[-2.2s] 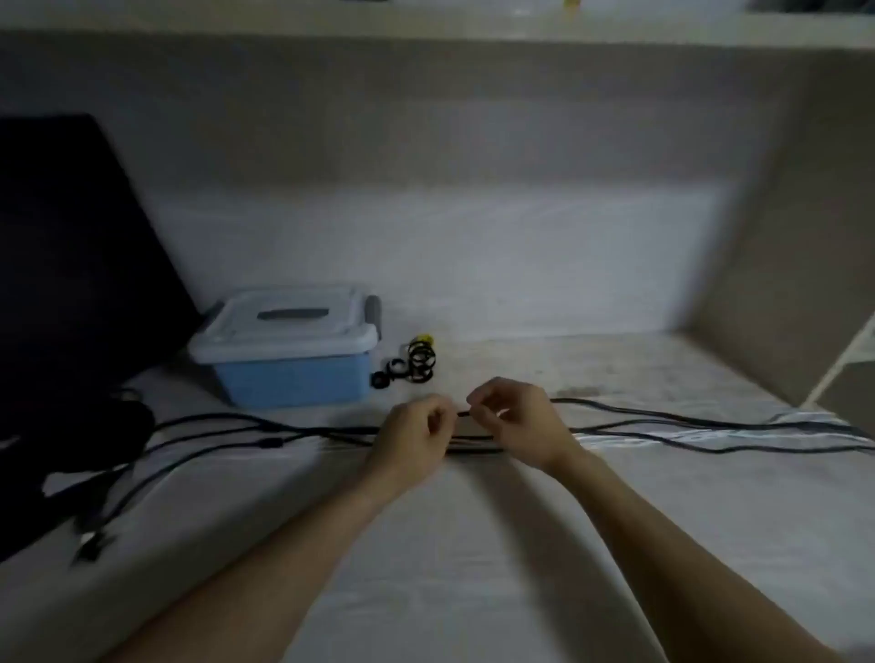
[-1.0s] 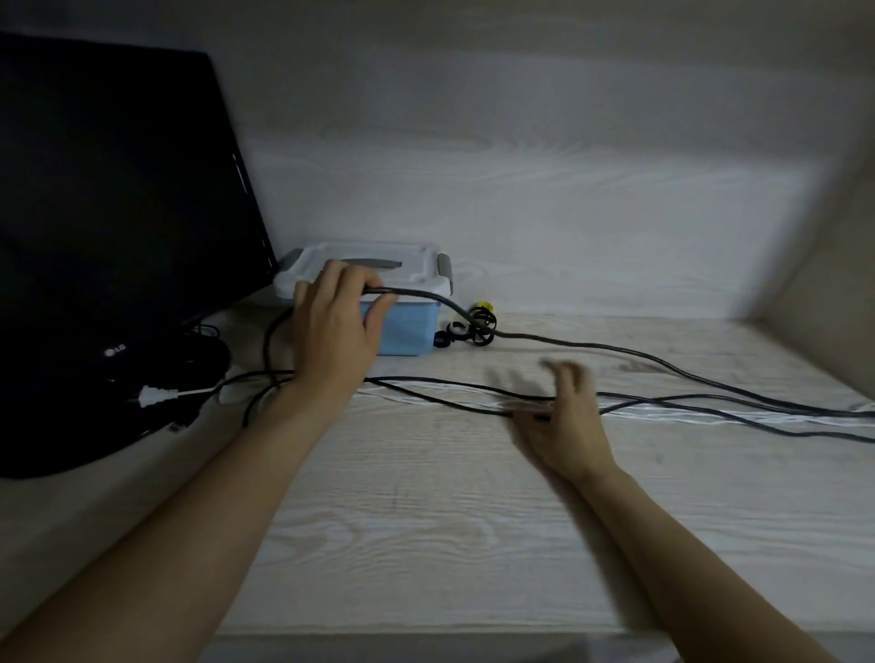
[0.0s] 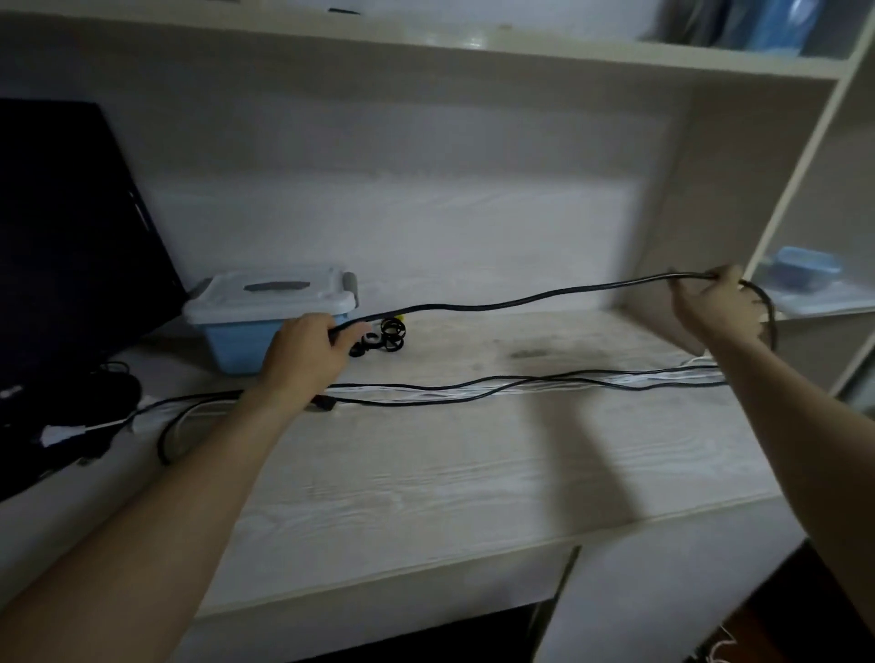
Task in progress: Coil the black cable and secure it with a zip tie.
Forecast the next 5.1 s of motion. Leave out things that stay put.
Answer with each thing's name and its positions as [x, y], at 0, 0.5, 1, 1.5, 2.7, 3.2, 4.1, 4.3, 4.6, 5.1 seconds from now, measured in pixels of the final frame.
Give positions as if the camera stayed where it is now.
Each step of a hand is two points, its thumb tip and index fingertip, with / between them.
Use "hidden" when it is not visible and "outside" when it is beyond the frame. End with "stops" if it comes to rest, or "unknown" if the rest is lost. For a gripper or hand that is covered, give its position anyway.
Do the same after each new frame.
black HDMI cable: [533, 297] [526, 362] [468, 363] [431, 306] [370, 411] [395, 389] [392, 372] [390, 363] [362, 340] [371, 401]
left hand: [365, 321]/[329, 354] [399, 358]/[388, 381] [385, 331]/[408, 339] [358, 341]/[371, 354] [366, 380]/[376, 366] [388, 373]/[367, 405] [380, 372]/[389, 388] [359, 359]/[356, 372] [312, 342]/[300, 365] [329, 347]/[339, 348]
right hand: [668, 276]/[708, 285] [709, 407]/[768, 418] [480, 383]/[489, 402] [467, 316]/[467, 326] [374, 409]/[362, 398] [377, 400]/[375, 397] [398, 361]/[418, 383] [412, 363]/[435, 372] [429, 347]/[434, 355] [394, 423]/[405, 421]

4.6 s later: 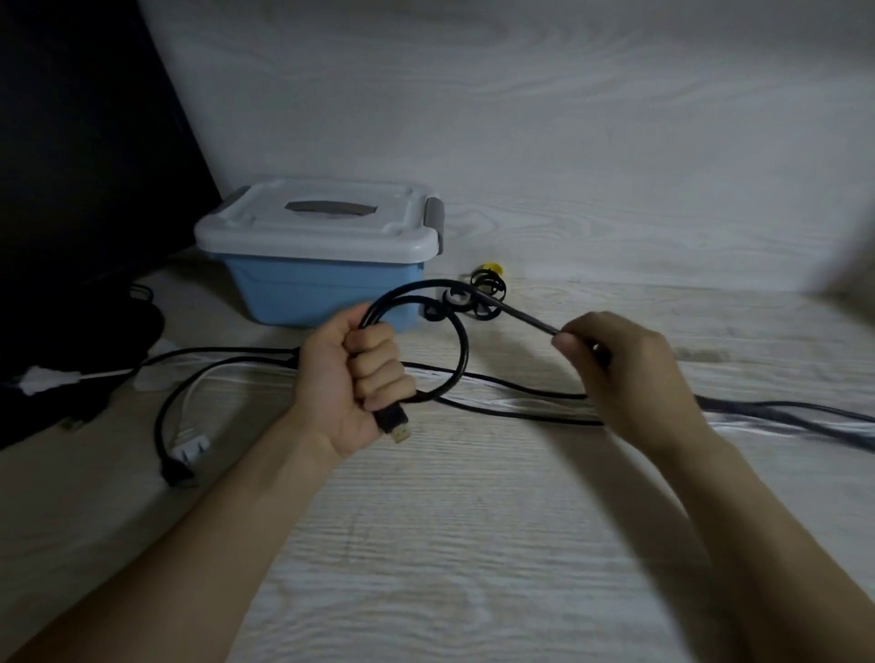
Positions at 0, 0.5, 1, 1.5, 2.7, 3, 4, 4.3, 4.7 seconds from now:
black HDMI cable: [451, 312] [452, 412] [447, 355] [474, 419] [478, 405] [427, 324] [414, 377] [440, 341] [501, 417]
left hand: [373, 305]/[348, 344] [398, 315]/[414, 321] [471, 364]/[464, 390] [473, 395]/[452, 429] [455, 352]/[436, 385] [357, 302]/[346, 339] [405, 304]/[421, 330] [459, 345]/[465, 375] [505, 372]/[491, 467]
right hand: [556, 337]/[559, 349] [482, 448]/[503, 456] [447, 451]/[484, 426] [449, 479]/[490, 424] [498, 348]/[492, 389] [552, 338]/[550, 361] [460, 464]/[475, 473] [456, 426]/[469, 399] [465, 435]/[534, 395]

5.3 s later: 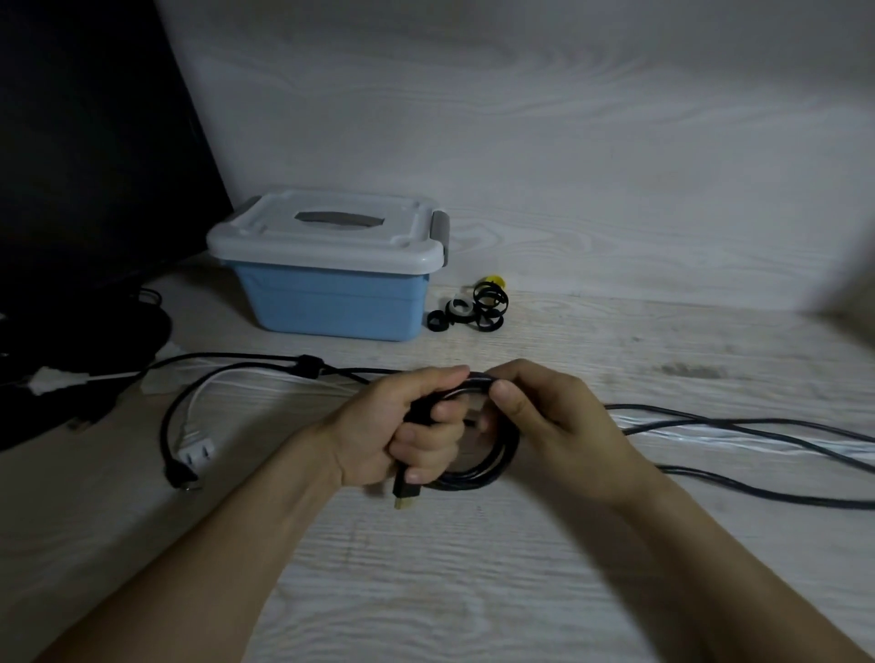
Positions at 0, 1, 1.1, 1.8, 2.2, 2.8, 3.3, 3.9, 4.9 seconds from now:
black HDMI cable: [472, 427] [475, 420] [470, 395] [379, 359] [411, 378] [475, 393] [459, 393] [407, 340] [435, 354]
left hand: [472, 371]/[442, 412] [466, 356]/[434, 390] [441, 332]/[414, 367] [312, 342]/[321, 348] [398, 314]/[401, 331] [499, 390]/[478, 442] [424, 324]/[410, 378] [334, 301]/[337, 332] [486, 359]/[470, 385]
right hand: [494, 382]/[479, 401] [509, 361]/[518, 411] [524, 350]/[537, 390] [493, 445]/[495, 437] [448, 434]/[430, 423] [491, 412]/[533, 396] [526, 347]/[522, 358] [567, 334]/[578, 334] [456, 428]/[479, 423]

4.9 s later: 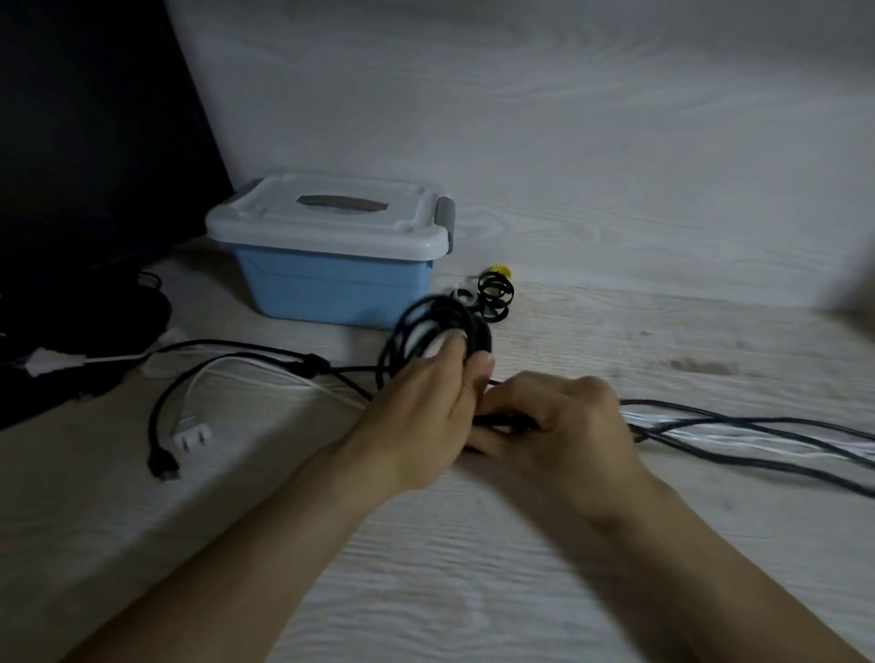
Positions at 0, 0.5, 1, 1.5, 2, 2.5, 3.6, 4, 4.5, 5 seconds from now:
black HDMI cable: [437, 342] [475, 371] [468, 372] [440, 353] [407, 328] [445, 358] [402, 339] [397, 335] [477, 369] [380, 336]
left hand: [490, 347]/[473, 374] [459, 334]/[453, 379] [451, 311]/[451, 373] [386, 285]/[390, 353] [342, 272]/[376, 314] [418, 297]/[423, 344] [351, 297]/[383, 334] [459, 323]/[443, 343] [516, 390]/[498, 419] [376, 275]/[383, 316]
right hand: [457, 417]/[481, 413] [543, 388]/[566, 361] [571, 329]/[561, 386] [534, 346]/[544, 402] [573, 327]/[595, 371] [648, 311]/[650, 376] [473, 404]/[492, 411] [458, 448]/[414, 434] [456, 437]/[531, 411] [565, 393]/[612, 381]

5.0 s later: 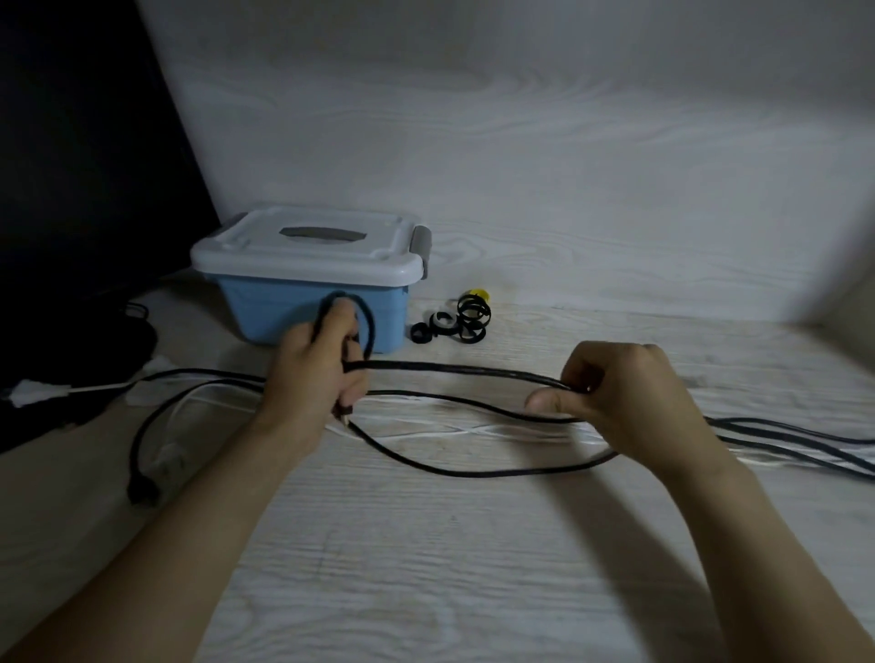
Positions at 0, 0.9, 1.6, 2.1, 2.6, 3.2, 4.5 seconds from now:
black HDMI cable: [353, 358] [401, 362] [335, 357] [360, 341] [443, 388] [406, 371] [455, 390]
left hand: [350, 301]/[356, 339] [351, 298]/[353, 336] [273, 303]/[286, 321] [425, 350]/[403, 344] [465, 417]/[455, 436] [427, 372]/[422, 406] [416, 337]/[456, 375]
right hand: [527, 408]/[574, 395] [515, 354]/[521, 383] [447, 437]/[461, 456] [418, 463]/[414, 461] [428, 463]/[466, 445] [463, 375]/[479, 392] [491, 360]/[466, 341]

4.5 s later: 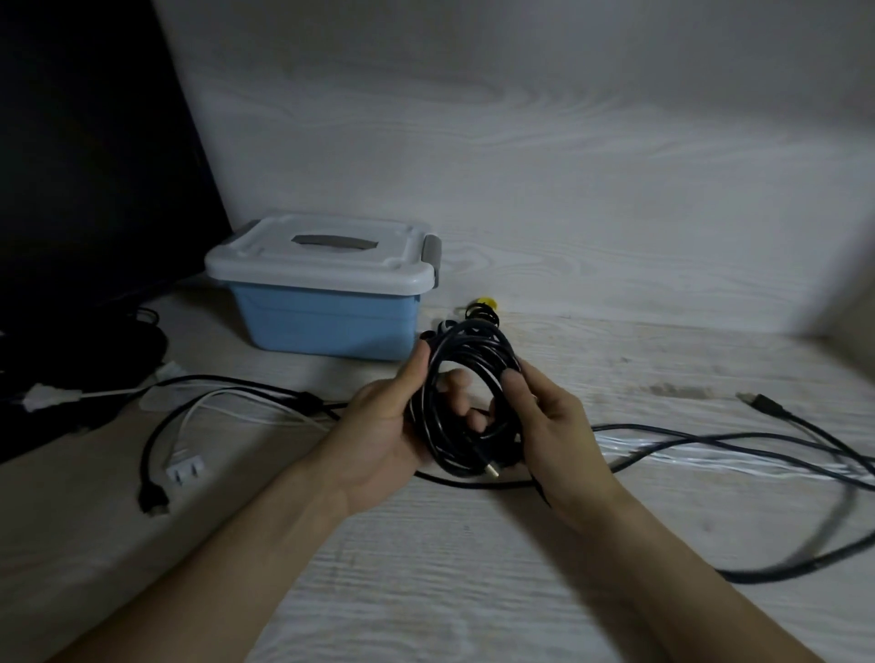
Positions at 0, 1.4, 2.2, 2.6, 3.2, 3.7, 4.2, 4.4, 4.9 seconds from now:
black HDMI cable: [469, 399] [370, 353] [453, 405] [463, 401] [378, 347] [375, 350] [292, 327] [321, 320] [387, 359]
left hand: [432, 346]/[471, 385] [400, 331]/[393, 357] [497, 437]/[484, 431] [478, 407]/[445, 447] [313, 299]/[328, 330] [321, 288]/[345, 315] [335, 298]/[322, 314] [385, 312]/[345, 307] [398, 323]/[401, 370]
right hand: [505, 369]/[480, 351] [448, 496]/[446, 492] [528, 462]/[556, 423] [513, 380]/[521, 386] [567, 347]/[580, 333] [531, 384]/[504, 372] [480, 520]/[403, 438] [444, 528]/[403, 481] [478, 541]/[423, 498]

